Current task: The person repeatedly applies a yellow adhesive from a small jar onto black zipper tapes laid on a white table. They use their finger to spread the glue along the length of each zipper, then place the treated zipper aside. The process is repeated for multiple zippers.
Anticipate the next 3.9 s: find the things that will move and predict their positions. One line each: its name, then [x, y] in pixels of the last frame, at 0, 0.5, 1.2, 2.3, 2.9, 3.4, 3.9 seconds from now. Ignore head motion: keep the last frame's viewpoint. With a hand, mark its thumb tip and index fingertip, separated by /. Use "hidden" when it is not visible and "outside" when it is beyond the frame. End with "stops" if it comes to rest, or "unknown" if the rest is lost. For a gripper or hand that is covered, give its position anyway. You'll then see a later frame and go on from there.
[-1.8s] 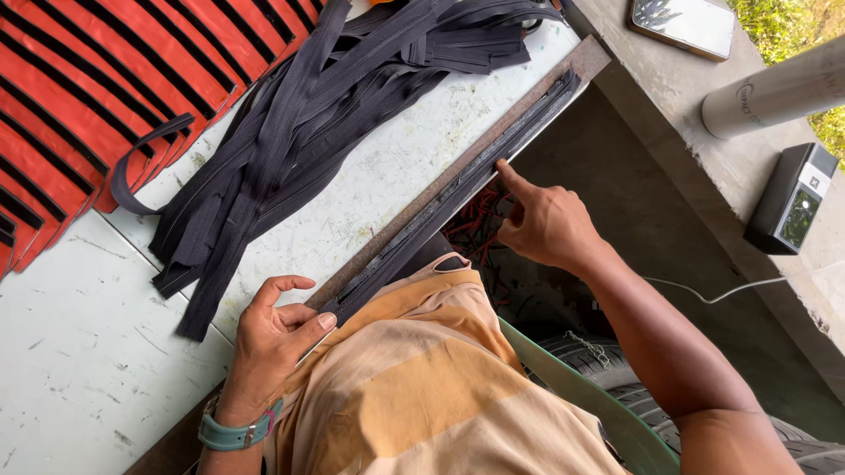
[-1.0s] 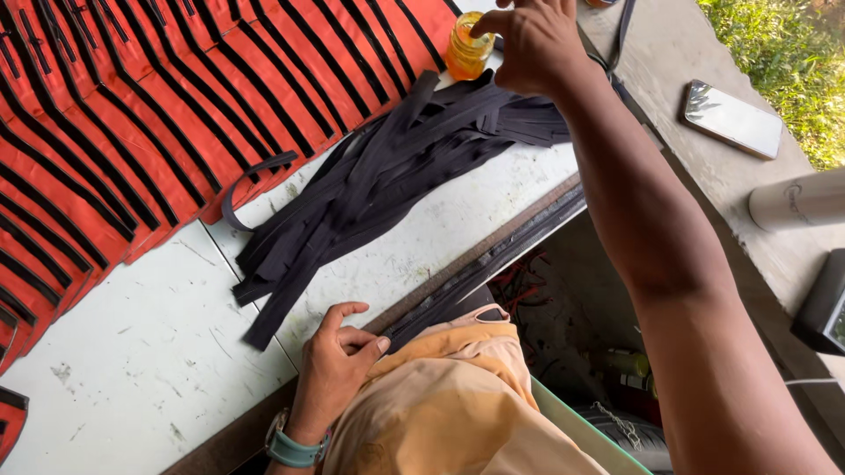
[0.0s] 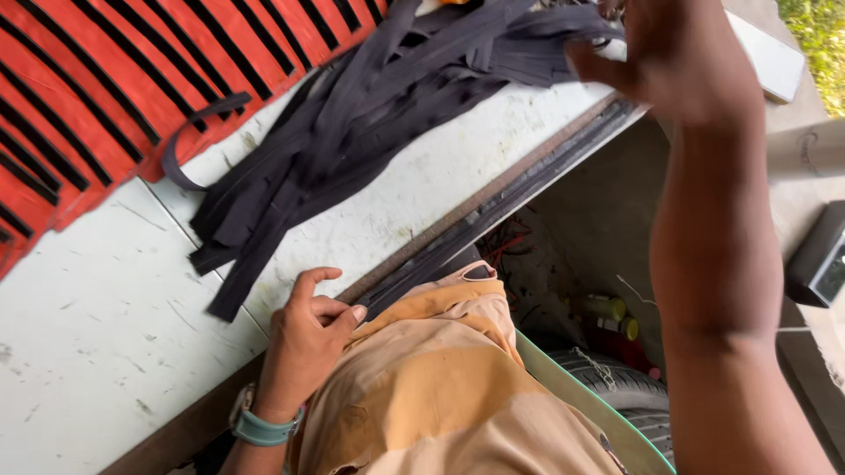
left hand: [360, 311]/[339, 278] [363, 321]/[339, 282] [357, 315]/[332, 278] [356, 311]/[336, 276] [355, 312]/[336, 276] [351, 315]/[331, 281] [355, 329]/[337, 288]
right hand: [562, 103]/[581, 5] [515, 315]/[512, 214] [456, 345]/[424, 289] [424, 345]/[394, 305] [474, 308]/[441, 258] [556, 231]/[536, 207] [627, 121]/[608, 67]

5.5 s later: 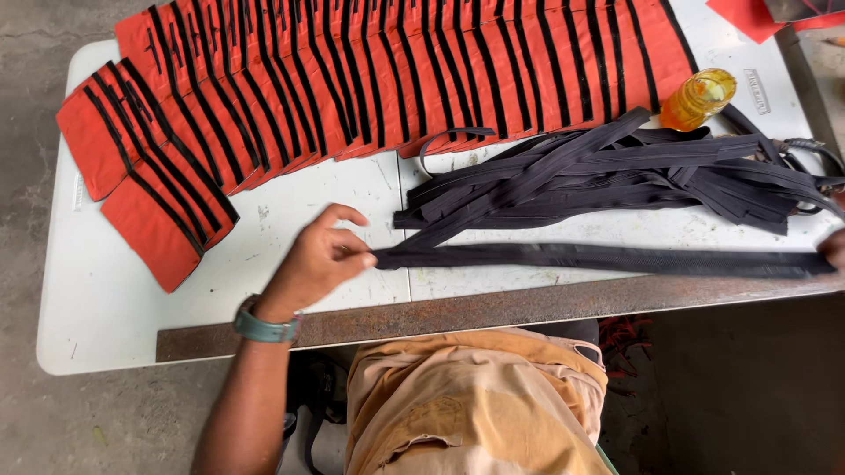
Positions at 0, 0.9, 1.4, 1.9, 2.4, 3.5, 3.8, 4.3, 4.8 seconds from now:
black zipper tape: [605, 259] [463, 116] stops
black zipper tape: [508, 185] [508, 185] [534, 169] [577, 160] [614, 255] [656, 291] [628, 289] [685, 292] [626, 305]
left hand: [371, 259]/[366, 225] [295, 141]/[289, 123] [554, 186]/[540, 167] [558, 181]/[550, 169] [588, 246]/[588, 233] [536, 308]/[539, 295] [473, 314]/[474, 308] [522, 324]/[519, 313] [486, 325]/[478, 305]
right hand: [786, 254]/[814, 207] [622, 90]/[622, 50] [585, 175]/[581, 122] [616, 163]/[706, 101] [683, 205]/[705, 122] outside outside outside [826, 289]/outside

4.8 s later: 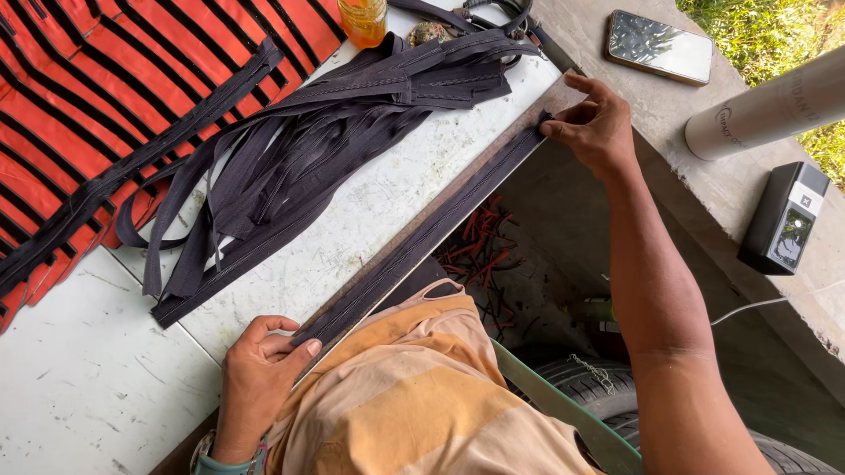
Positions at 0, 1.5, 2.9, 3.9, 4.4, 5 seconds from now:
black zipper tape: [422, 237] [439, 241] [437, 229] [437, 233] [435, 246] [439, 241]
left hand: [315, 343]/[299, 329] [320, 336]/[313, 335] [318, 339]/[313, 336] [321, 344]/[314, 346] [323, 345]/[317, 342] [321, 334]/[321, 336]
right hand: [543, 131]/[569, 79] [554, 78]/outside [519, 266]/[492, 189] [463, 306]/[449, 231] [460, 94]/[412, 47] [438, 19]/[386, 6]

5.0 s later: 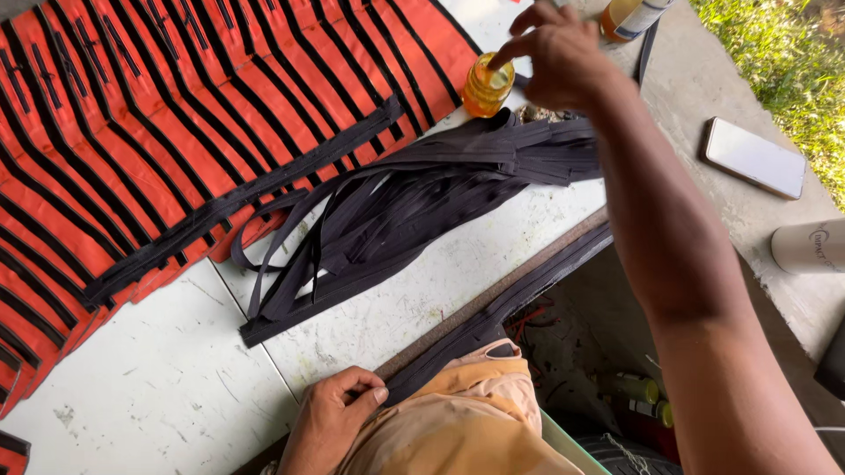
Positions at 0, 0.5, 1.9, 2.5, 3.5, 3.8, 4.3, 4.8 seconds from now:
black zipper tape: [502, 306] [508, 305] [513, 312] [510, 310] [538, 331] [556, 419] [729, 212] [520, 301]
left hand: [383, 391]/[380, 391] [377, 395]/[367, 385] [381, 400]/[369, 392] [378, 399]/[366, 390] [405, 414]/[397, 391] [499, 443]/[563, 433] [642, 389]/[623, 224] [411, 392]/[398, 333]
right hand: [542, 101]/[494, 83] [535, 415]/[516, 302] [470, 430]/[422, 391] [578, 345]/[543, 295] [545, 373]/[534, 330] [556, 427]/[514, 314] [749, 235]/outside [629, 220]/[668, 174]

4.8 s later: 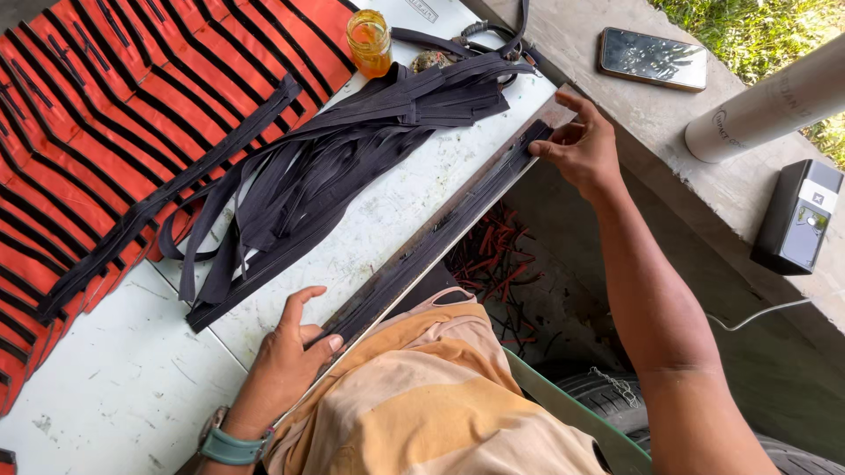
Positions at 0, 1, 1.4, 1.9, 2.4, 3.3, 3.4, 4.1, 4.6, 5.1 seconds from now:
black zipper tape: [433, 240] [426, 260] [434, 247] [427, 244] [431, 243] [429, 257] [427, 256] [428, 247] stops
left hand: [335, 336]/[319, 287] [341, 344]/[321, 308] [329, 344]/[313, 317] [322, 345]/[302, 321] [320, 344]/[300, 321] [325, 353]/[309, 324] [328, 352]/[308, 327] [316, 354]/[295, 328] stops
right hand: [531, 148]/[560, 97] [419, 51]/[375, 49] [433, 60]/[394, 41] [543, 219]/[532, 146] [514, 258]/[497, 179] [429, 57]/[378, 35] [423, 57]/[375, 45] [465, 261]/[430, 160] [453, 344]/[422, 262] [400, 362]/[357, 322]

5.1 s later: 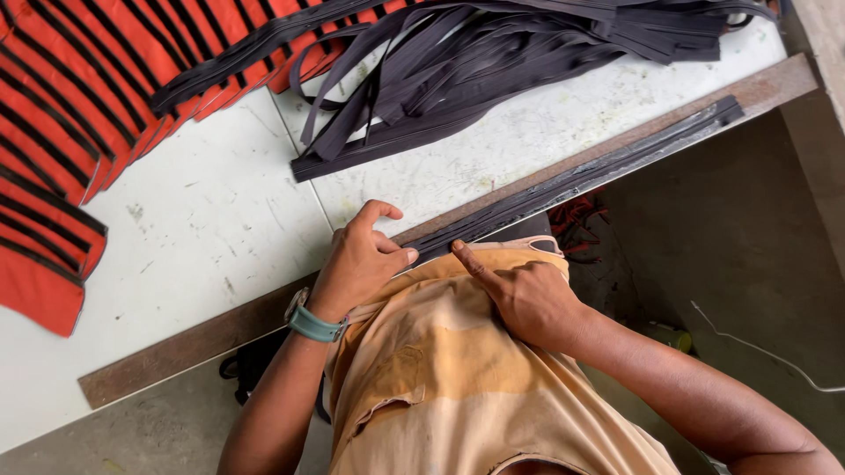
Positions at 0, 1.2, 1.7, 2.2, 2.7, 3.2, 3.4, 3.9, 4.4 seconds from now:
black zipper tape: [570, 182] [557, 190] [566, 187] [573, 186] [475, 10] outside outside outside outside
left hand: [412, 254]/[396, 218] [407, 258]/[393, 223] [412, 254]/[400, 218] [410, 255]/[399, 222] [202, 165]/[169, 121] [119, 68]/[74, 26] [124, 65]/[85, 25] [107, 59]/[90, 32] [527, 70]/[533, 23]
right hand: [488, 292]/[461, 238] [693, 159]/[701, 118] [736, 125]/[748, 61] [772, 118]/[783, 60] outside outside outside outside [560, 3]/outside

